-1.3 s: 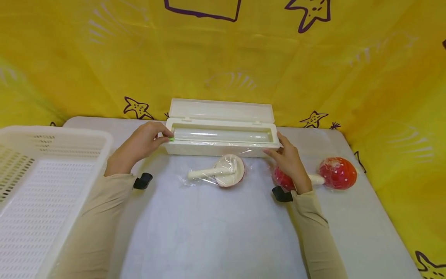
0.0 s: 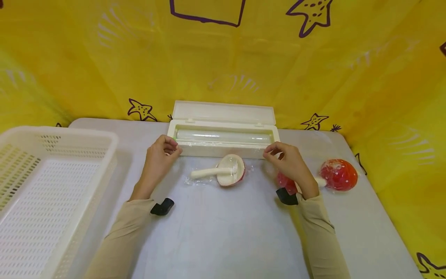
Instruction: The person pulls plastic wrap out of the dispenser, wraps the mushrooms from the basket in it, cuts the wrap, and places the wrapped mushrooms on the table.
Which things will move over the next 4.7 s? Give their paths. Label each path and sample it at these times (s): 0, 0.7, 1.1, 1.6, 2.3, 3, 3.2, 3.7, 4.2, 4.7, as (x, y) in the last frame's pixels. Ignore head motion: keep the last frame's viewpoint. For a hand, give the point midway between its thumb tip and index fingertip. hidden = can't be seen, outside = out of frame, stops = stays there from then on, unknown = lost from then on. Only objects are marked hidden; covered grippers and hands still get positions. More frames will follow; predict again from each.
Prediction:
red-capped toy mushroom with white stem: (224, 170) (224, 170) (224, 170) (224, 176) (222, 176) (227, 166) (227, 165) (235, 167) (233, 196) (232, 210)
sheet of clear plastic wrap: (222, 160) (224, 168) (224, 171) (222, 175) (221, 176) (226, 166) (226, 165) (235, 167) (234, 195) (232, 209)
left hand: (174, 148) (191, 168) (194, 184) (192, 178) (196, 173) (197, 169) (201, 171) (206, 180) (199, 195) (196, 209)
right hand: (263, 154) (256, 163) (254, 167) (242, 183) (230, 176) (239, 165) (240, 162) (249, 167) (249, 188) (246, 199)

